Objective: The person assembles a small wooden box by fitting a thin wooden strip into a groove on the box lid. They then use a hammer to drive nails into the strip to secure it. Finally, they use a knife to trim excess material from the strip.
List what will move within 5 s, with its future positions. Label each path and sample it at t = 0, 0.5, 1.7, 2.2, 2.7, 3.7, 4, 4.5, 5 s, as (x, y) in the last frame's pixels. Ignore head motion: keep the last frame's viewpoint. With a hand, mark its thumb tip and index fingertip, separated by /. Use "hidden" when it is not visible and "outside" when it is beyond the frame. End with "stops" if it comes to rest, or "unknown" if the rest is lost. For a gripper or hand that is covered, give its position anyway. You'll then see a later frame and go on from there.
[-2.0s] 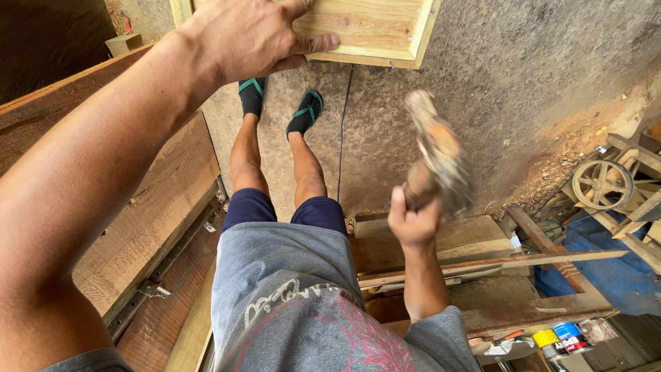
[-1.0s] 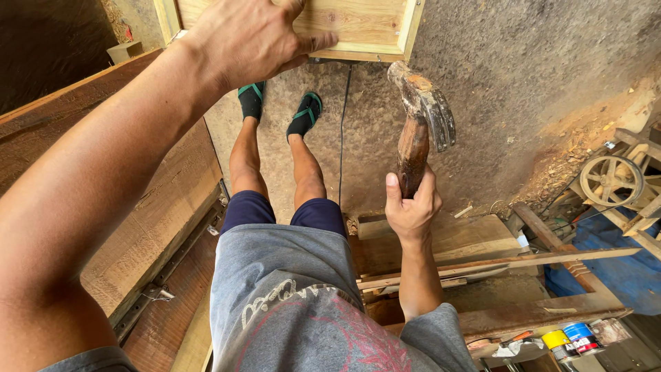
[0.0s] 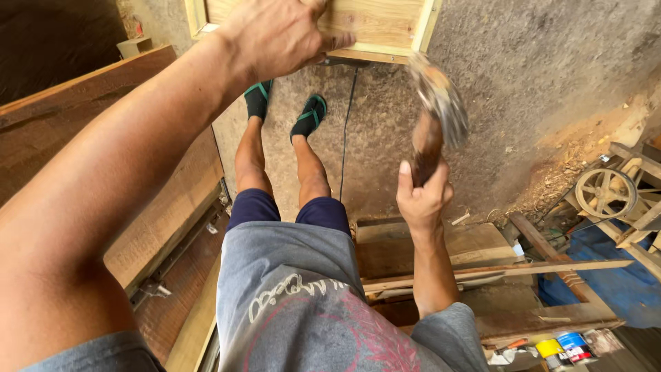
claw hammer with wooden handle: (430, 126) (425, 157) (308, 157) (325, 158) (336, 158) (337, 162) (334, 149) (295, 102) (318, 108)
small metal nail: hidden hidden hidden hidden (217, 84) (245, 26) (253, 32) hidden hidden
left hand: (329, 49)/(356, 37) (205, 36)/outside (217, 36)/outside (198, 112)/(203, 96) (214, 91)/(218, 82) (247, 33)/outside (252, 35)/(225, 2) (253, 40)/(233, 1) (253, 41)/outside
right hand: (402, 159)/(428, 145) (394, 192)/(405, 191) (285, 195)/(296, 196) (301, 193)/(310, 194) (310, 196)/(318, 197) (313, 200)/(322, 199) (309, 192)/(324, 186) (287, 154)/(312, 132) (298, 158)/(321, 141)

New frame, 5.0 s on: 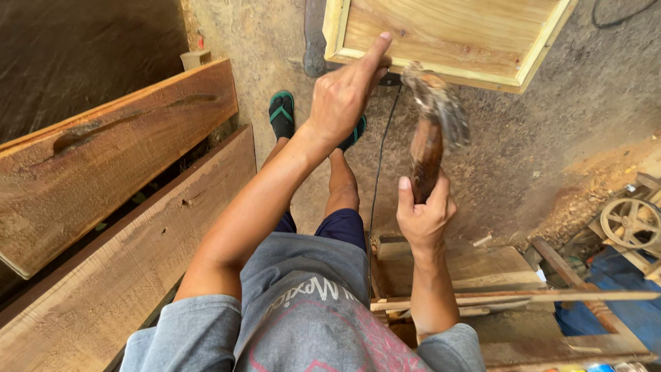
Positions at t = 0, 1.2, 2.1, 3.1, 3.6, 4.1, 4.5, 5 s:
claw hammer with wooden handle: (429, 134) (414, 165) (421, 142) (412, 133) (413, 134) (418, 134) (428, 167) (407, 148)
left hand: (383, 73)/(383, 35) (350, 73)/(347, 33) (349, 74)/(347, 37) (349, 74)/(345, 38) (346, 72)/(343, 34) (348, 69)/(344, 34) (349, 78)/(345, 42) (346, 72)/(343, 38)
right hand: (404, 179)/(427, 164) (384, 201)/(397, 200) (390, 184)/(412, 172) (389, 169)/(407, 156) (391, 163)/(418, 149) (391, 163)/(416, 152) (391, 193)/(411, 192) (384, 171)/(409, 161)

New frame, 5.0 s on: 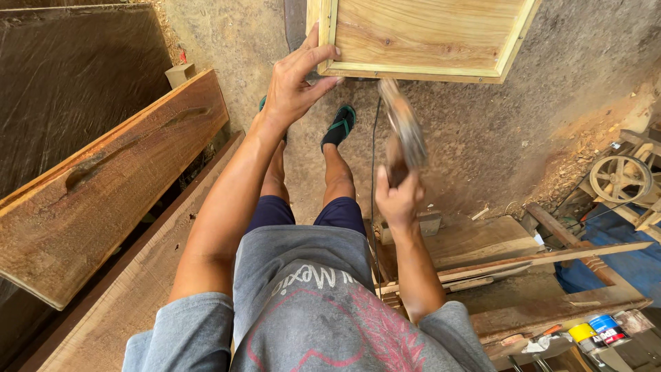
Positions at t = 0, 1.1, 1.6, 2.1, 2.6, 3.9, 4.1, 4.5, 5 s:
claw hammer with wooden handle: (401, 139) (417, 254) (393, 254) (392, 324) (444, 358) (443, 348) stops
small knife with dark handle: hidden hidden hidden hidden (508, 369) (504, 349) (507, 356) outside (508, 343)
left hand: (338, 81)/(332, 52) (224, 180)/(226, 172) (422, 147)/(427, 139) (378, 177)/(367, 168) (447, 234)/(450, 229) (421, 272)/(417, 254) (420, 269)/(418, 253) (397, 261)/(396, 245) (359, 247)/(349, 241)
right hand: (382, 167)/(405, 155) (410, 266)/(413, 278) (386, 266)/(383, 273) (392, 344)/(381, 338) (447, 366)/(444, 371) (482, 337)/(481, 337) (490, 343)/(490, 339) (500, 358)/(504, 365) (489, 325)/(492, 322)

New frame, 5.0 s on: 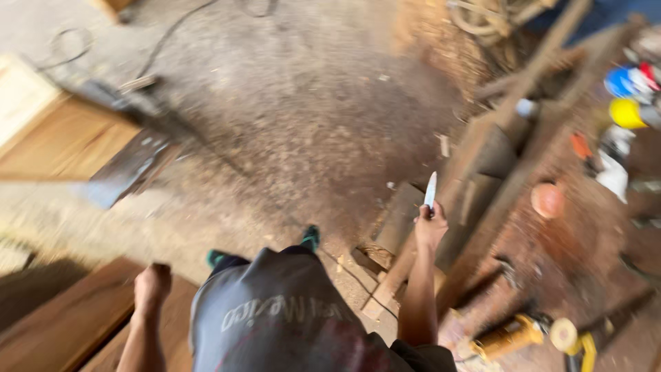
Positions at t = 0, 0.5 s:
small knife with dark handle: (430, 199) (205, 184)
left hand: (174, 252)/(172, 256) (76, 338)/(79, 341)
right hand: (424, 206)/(429, 201) (226, 189)/(226, 181)

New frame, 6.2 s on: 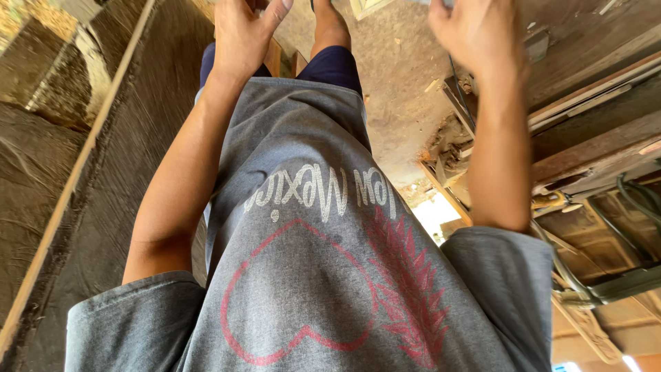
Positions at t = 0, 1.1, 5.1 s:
small knife with dark handle: (448, 4) (563, 58) hidden
left hand: outside (409, 8)/(407, 2) outside
right hand: (447, 0)/outside (562, 73)/(576, 56) unknown

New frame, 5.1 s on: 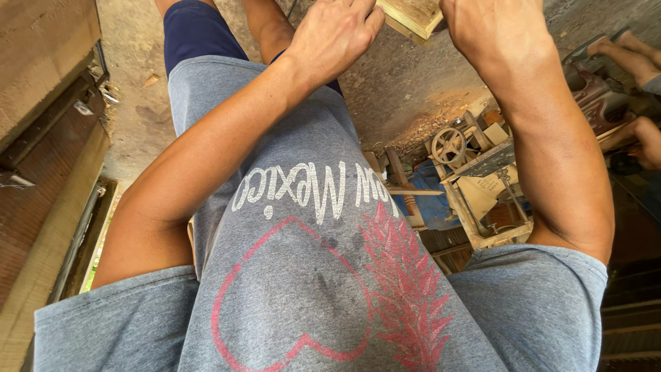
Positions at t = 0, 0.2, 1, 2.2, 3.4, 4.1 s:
small wooden box with framed panel: (411, 16) (411, 16) hidden outside outside outside
small knife with dark handle: hidden hidden (381, 123) (439, 90) outside outside

